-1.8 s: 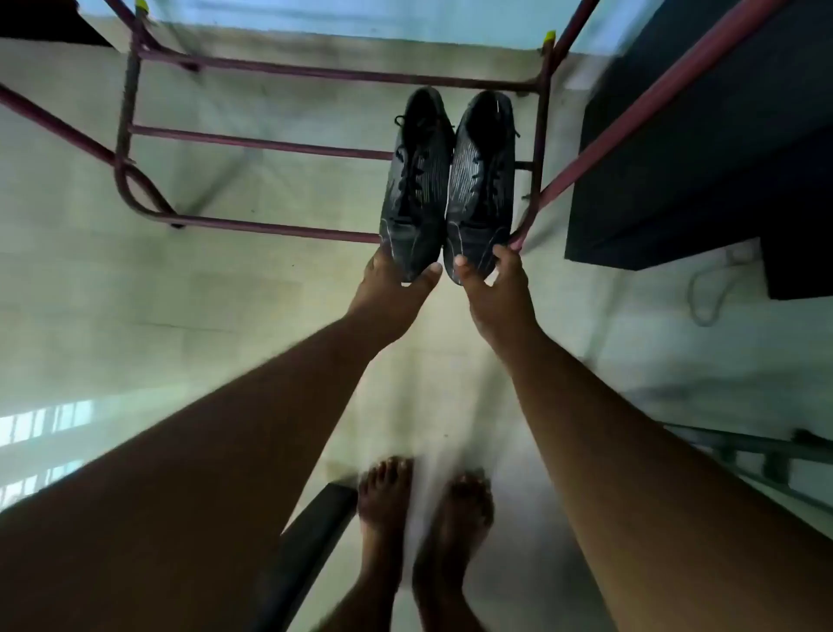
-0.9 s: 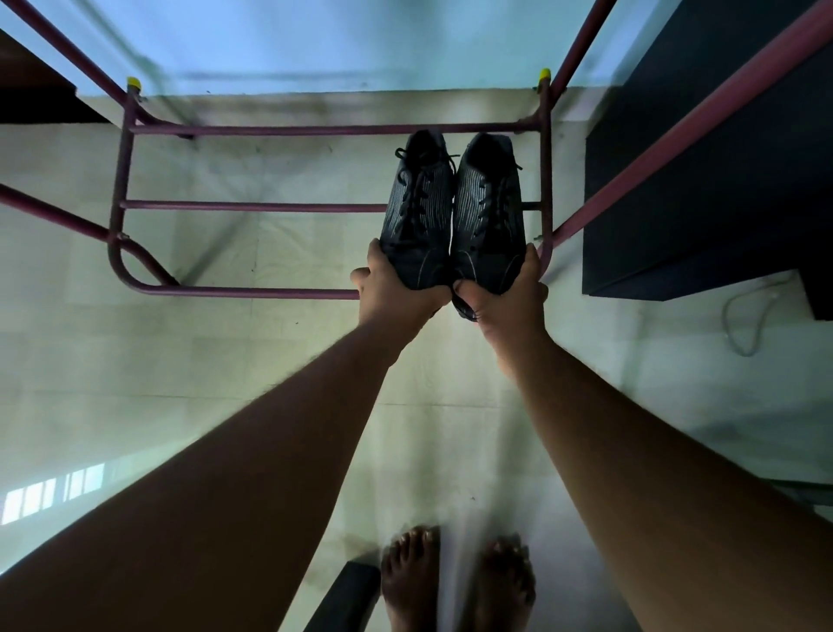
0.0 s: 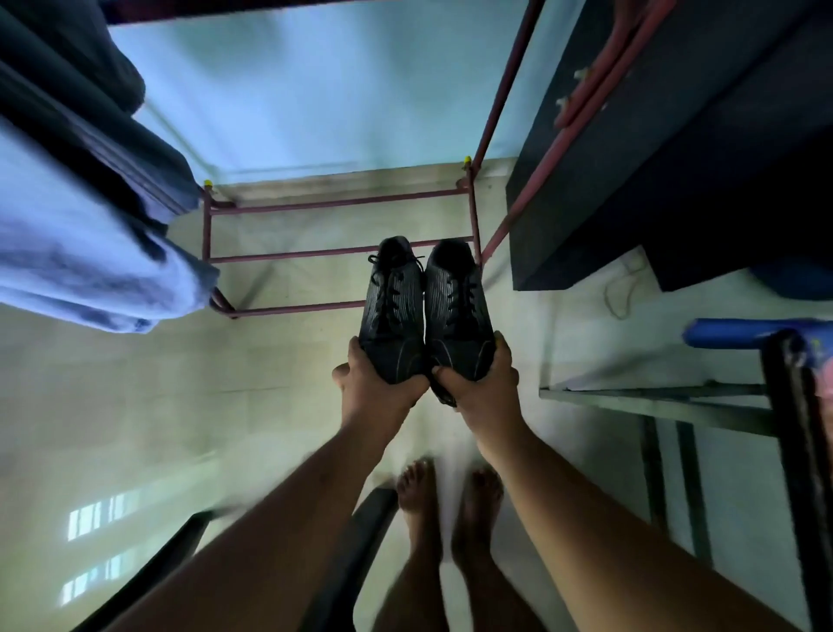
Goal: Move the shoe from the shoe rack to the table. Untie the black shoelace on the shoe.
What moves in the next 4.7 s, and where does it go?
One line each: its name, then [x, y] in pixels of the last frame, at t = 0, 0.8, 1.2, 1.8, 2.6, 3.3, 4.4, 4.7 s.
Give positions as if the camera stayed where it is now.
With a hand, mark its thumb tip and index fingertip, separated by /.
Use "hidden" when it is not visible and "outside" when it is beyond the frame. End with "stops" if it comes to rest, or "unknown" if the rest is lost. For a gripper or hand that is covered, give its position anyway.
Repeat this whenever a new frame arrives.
black striped shoe: [393, 310] outside hidden outside outside outside outside outside
black striped shoe: [458, 317] outside hidden outside outside outside outside outside
black shoelace: [459, 300] outside hidden hidden outside outside outside outside
left hand: [422, 380]/[378, 345] outside unknown
right hand: [431, 370]/[470, 337] outside unknown

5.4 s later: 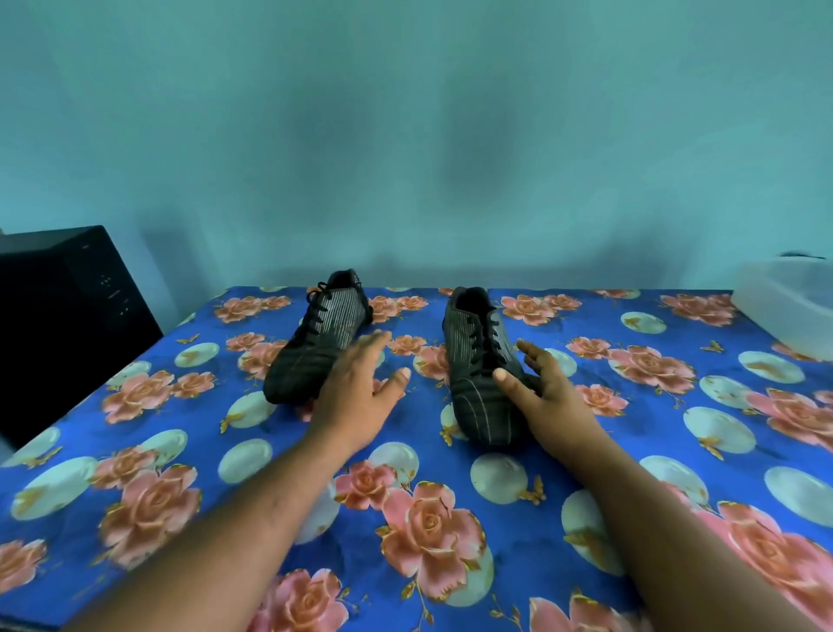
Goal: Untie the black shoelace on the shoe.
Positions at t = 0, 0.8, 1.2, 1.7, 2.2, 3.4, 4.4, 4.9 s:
black striped shoe: [483, 366] [513, 393] [512, 393] [511, 405] [513, 408] stops
black shoelace: [484, 343] [513, 362] [513, 360] [513, 370] [516, 362] [520, 358] [521, 370] [528, 374]
left hand: [405, 370]/[387, 333] [502, 372]/[483, 337] [504, 372]/[489, 343] [501, 368]/[484, 344] [502, 358]/[503, 353] [403, 303]/[407, 332] [511, 370]/[491, 331] [517, 375]/[493, 327]
right hand: [497, 374]/[513, 343] [532, 364]/[541, 349] [525, 365]/[535, 346] [529, 363]/[541, 356] [528, 361]/[528, 360] [677, 302]/[661, 334] [535, 360]/[544, 361] [539, 368]/[546, 353]

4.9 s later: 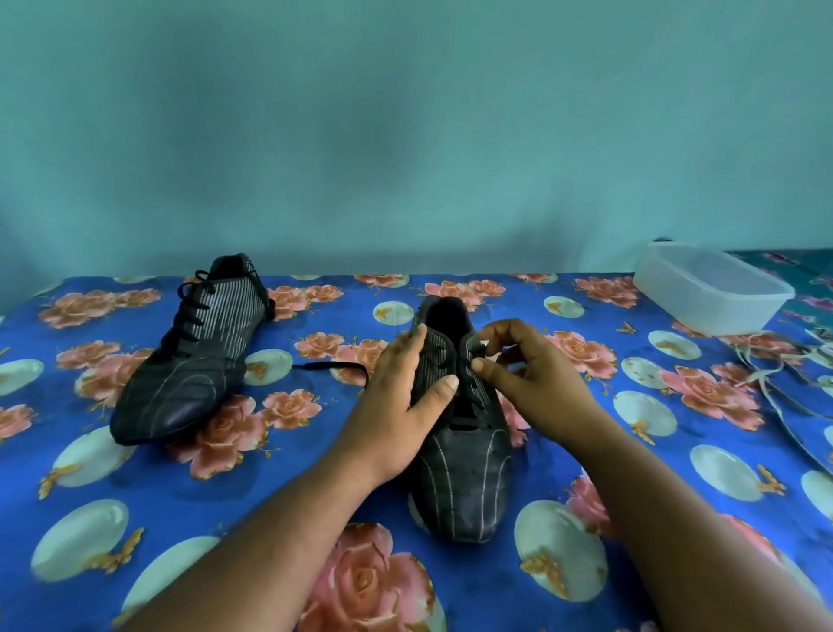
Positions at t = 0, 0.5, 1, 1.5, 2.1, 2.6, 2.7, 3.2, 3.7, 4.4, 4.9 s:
black shoelace: [463, 375] [461, 369] [460, 375] [462, 372] [471, 367] [479, 360] [489, 355] [473, 366] [492, 359] [524, 367] [479, 371]
left hand: [452, 377]/[421, 321] [466, 393]/[425, 323] [461, 395]/[429, 324] [460, 396]/[430, 324] [462, 392]/[431, 324] [461, 394]/[430, 325] [461, 396]/[430, 325] [462, 396]/[431, 323] [461, 396]/[430, 325] [456, 396]/[430, 325] [453, 360]/[444, 350]
right hand: [475, 367]/[481, 349] [476, 370]/[480, 363] [469, 370]/[471, 373] [466, 372]/[468, 365] [484, 351]/[488, 359] [505, 336]/[500, 352] [534, 318]/[524, 332] [490, 352]/[494, 357] [529, 324]/[534, 327] [590, 309]/[585, 312] [516, 348]/[504, 317]

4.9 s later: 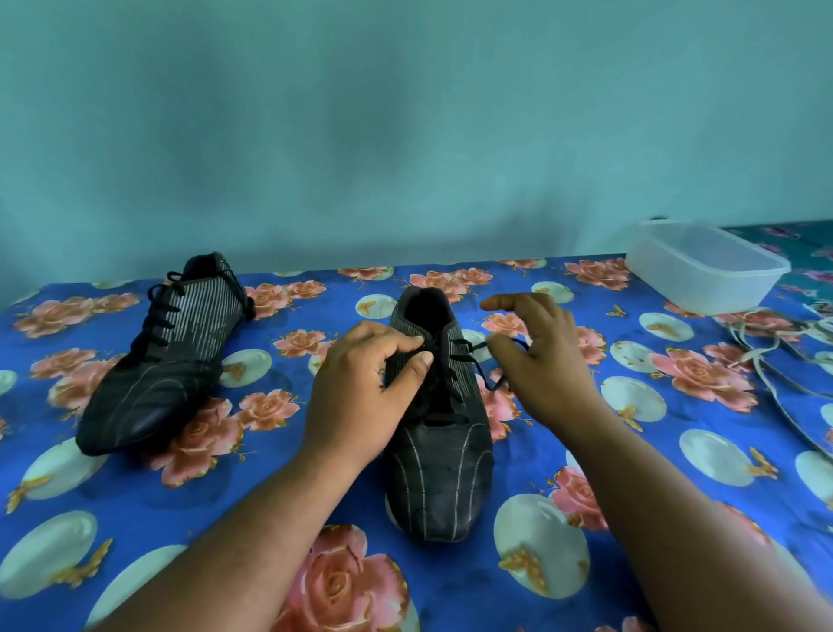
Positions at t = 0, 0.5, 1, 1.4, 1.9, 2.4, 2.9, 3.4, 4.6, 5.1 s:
black shoelace: [456, 362] [431, 372] [428, 367] [424, 370] [412, 361] [418, 362] [430, 368] [401, 359] [429, 380] [429, 380]
left hand: [427, 353]/[420, 342] [408, 353]/[412, 363] [414, 347]/[408, 353] [407, 339]/[405, 341] [377, 339]/[375, 351] [385, 345]/[378, 357] [419, 351]/[411, 354] [361, 336]/[358, 341] [402, 351]/[391, 341] [413, 352]/[401, 323]
right hand: [495, 337]/[482, 305] [457, 357]/[438, 324] [460, 357]/[436, 326] [453, 360]/[435, 326] [450, 361]/[435, 326] [451, 360]/[435, 325] [451, 362]/[435, 327] [448, 362]/[436, 326] [447, 367]/[452, 347] [445, 358]/[452, 338]

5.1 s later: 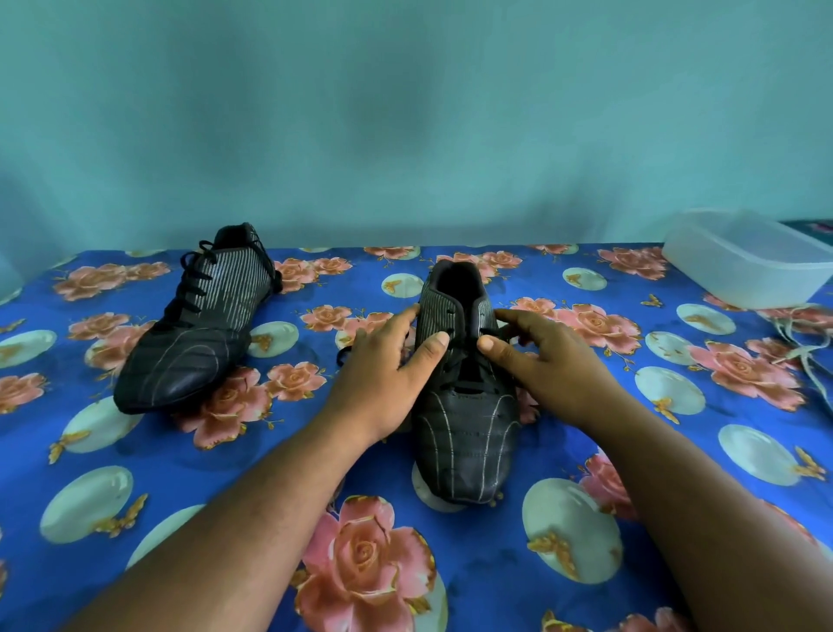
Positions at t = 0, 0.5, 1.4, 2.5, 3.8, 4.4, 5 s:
black shoelace: [463, 356] [471, 352] [475, 350] [476, 350] [496, 343] [488, 342] [532, 344]
left hand: [447, 328]/[433, 300] [475, 368]/[440, 292] stops
right hand: [479, 336]/[484, 318] [476, 349]/[479, 345] [475, 346]/[491, 355] [478, 339]/[492, 350] [509, 304]/[515, 341] [486, 323]/[489, 317] [583, 272]/[577, 287]

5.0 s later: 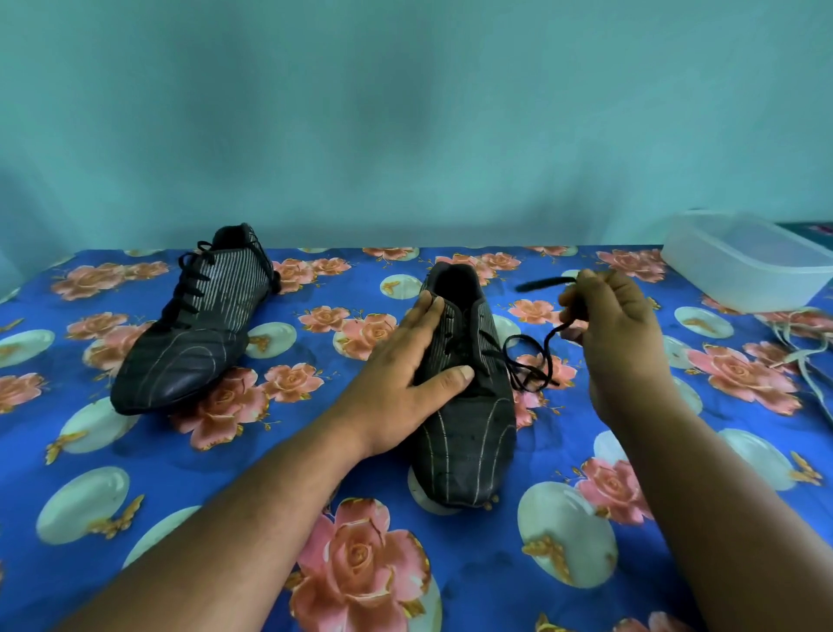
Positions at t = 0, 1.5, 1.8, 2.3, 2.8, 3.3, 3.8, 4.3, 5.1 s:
black shoelace: [528, 347] [456, 347] [443, 349] [454, 351] [429, 344] [445, 346] [454, 346] [425, 347] [428, 348]
left hand: [468, 370]/[443, 298] [448, 326]/[441, 332] [413, 333]/[398, 356] [448, 334]/[439, 333] [396, 307]/[393, 329] [423, 327]/[411, 341] [446, 325]/[435, 328] [393, 316]/[384, 336] [401, 321]/[392, 342]
right hand: [580, 275]/[574, 290] [486, 334]/[470, 296] [487, 335]/[471, 296] [484, 336]/[470, 296] [484, 338]/[469, 297] [475, 348]/[469, 298] [473, 348]/[469, 298] [474, 348]/[470, 298] [495, 336]/[498, 306]

